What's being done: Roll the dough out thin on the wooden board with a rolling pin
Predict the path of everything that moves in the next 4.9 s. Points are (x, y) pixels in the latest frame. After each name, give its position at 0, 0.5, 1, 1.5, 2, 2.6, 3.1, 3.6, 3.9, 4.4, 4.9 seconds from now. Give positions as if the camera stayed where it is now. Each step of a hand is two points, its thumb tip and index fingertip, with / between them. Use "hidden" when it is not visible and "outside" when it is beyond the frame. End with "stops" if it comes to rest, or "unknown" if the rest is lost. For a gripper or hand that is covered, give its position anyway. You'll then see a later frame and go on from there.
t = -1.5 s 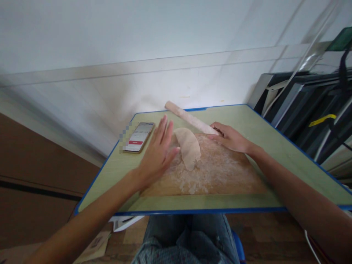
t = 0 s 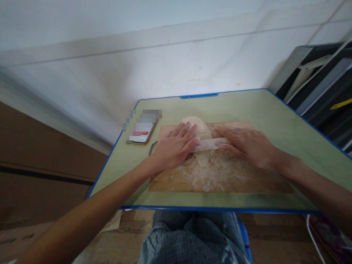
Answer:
wooden rolling pin: (209, 144) (207, 141) (208, 146) (207, 143) (209, 145) (207, 154) (205, 151) (205, 147) (206, 155) stops
left hand: (197, 140)/(196, 127) (195, 126)/(190, 114) (195, 135)/(193, 122) (192, 129)/(191, 119) (191, 131)/(189, 122) (192, 140)/(194, 129) (190, 139)/(191, 127) (194, 136)/(191, 124) (196, 144)/(189, 126) (196, 144)/(188, 128) (198, 145)/(185, 137)
right hand: (220, 145)/(212, 130) (218, 137)/(208, 127) (219, 145)/(211, 129) (222, 140)/(212, 129) (219, 140)/(212, 129) (221, 153)/(213, 135) (218, 147)/(210, 132) (215, 142)/(209, 129) (218, 152)/(211, 134) (219, 154)/(214, 137) (223, 151)/(218, 136)

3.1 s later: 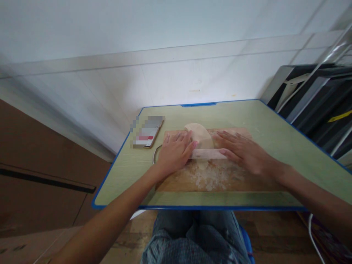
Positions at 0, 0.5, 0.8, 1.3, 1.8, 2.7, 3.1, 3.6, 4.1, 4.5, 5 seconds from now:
wooden rolling pin: (207, 154) (207, 150) (208, 158) (207, 157) (209, 156) (208, 157) (211, 177) (207, 153) (201, 135) (202, 140) (206, 143)
left hand: (194, 142)/(194, 132) (197, 140)/(193, 129) (200, 147)/(192, 131) (199, 147)/(191, 133) (201, 148)/(188, 141) (193, 149)/(185, 142) (194, 187)/(186, 166) (185, 158)/(186, 155) (189, 128)/(185, 129) (188, 136)/(188, 133) (187, 137)/(189, 131)
right hand: (219, 150)/(211, 137) (216, 145)/(210, 134) (219, 154)/(212, 138) (220, 156)/(215, 141) (223, 153)/(219, 141) (224, 150)/(219, 144) (235, 186)/(231, 168) (232, 152)/(225, 147) (212, 126)/(207, 127) (218, 132)/(213, 130) (218, 134)/(211, 130)

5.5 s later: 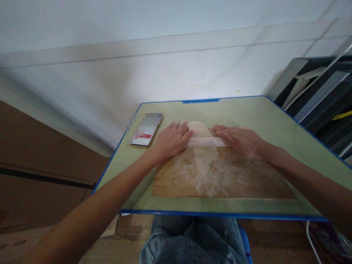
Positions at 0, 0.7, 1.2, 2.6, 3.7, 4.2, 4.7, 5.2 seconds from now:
wooden rolling pin: (206, 142) (204, 144) (208, 154) (206, 156) (206, 146) (205, 140) (205, 149) (206, 144)
left hand: (189, 140)/(190, 134) (192, 142)/(190, 132) (194, 146)/(192, 134) (194, 152)/(187, 144) (191, 149)/(189, 144) (190, 127)/(187, 121) (188, 136)/(189, 127) (190, 135)/(187, 126)
right hand: (220, 137)/(212, 133) (221, 140)/(211, 134) (219, 148)/(207, 135) (222, 157)/(214, 143) (223, 151)/(218, 140) (216, 138)/(212, 130) (215, 150)/(212, 135) (217, 152)/(212, 139)

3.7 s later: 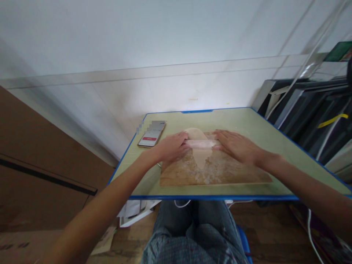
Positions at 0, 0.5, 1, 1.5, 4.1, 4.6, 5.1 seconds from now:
wooden rolling pin: (201, 144) (201, 142) (201, 148) (202, 145) (196, 156) stops
left hand: (189, 146)/(188, 144) (189, 131)/(186, 127) (187, 138)/(188, 132) (188, 137)/(186, 131) unknown
right hand: (214, 147)/(212, 140) (209, 139)/(207, 135) (209, 147)/(207, 137) (210, 148)/(207, 140) (193, 174)/(206, 151) (191, 178)/(205, 156) (190, 184)/(204, 159)

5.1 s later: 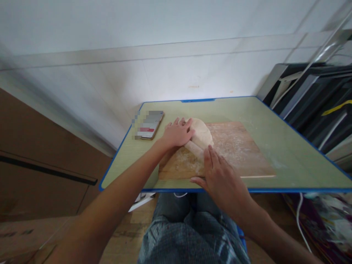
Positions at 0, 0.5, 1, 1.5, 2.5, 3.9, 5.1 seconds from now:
wooden rolling pin: (196, 150) (200, 151) (195, 154) (194, 155) (205, 161) (208, 144) (209, 157)
flat piece of dough: (201, 137) (201, 137) (201, 137) (200, 136) (211, 120) (199, 139) (199, 139)
left hand: (195, 130)/(192, 119) (199, 131)/(195, 120) (194, 132)/(190, 124) (192, 118)/(188, 114) (214, 88)/(212, 93) (193, 140)/(196, 134) (207, 164)/(203, 142)
right hand: (188, 177)/(204, 151) (192, 176)/(207, 153) (196, 175)/(201, 156) (215, 164)/(207, 154) (232, 168)/(222, 156) (222, 134)/(212, 128) (226, 150)/(218, 141)

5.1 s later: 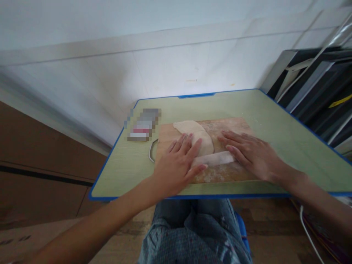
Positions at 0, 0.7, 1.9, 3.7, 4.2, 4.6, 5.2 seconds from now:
wooden rolling pin: (210, 160) (207, 146) (207, 155) (202, 137) (203, 137) (204, 142) (205, 153)
left hand: (208, 170)/(202, 144) (195, 152)/(192, 136) (203, 163)/(194, 138) (175, 125)/(172, 124) unknown
right hand: (229, 152)/(219, 142) (222, 141)/(216, 133) (227, 155)/(217, 142) unknown

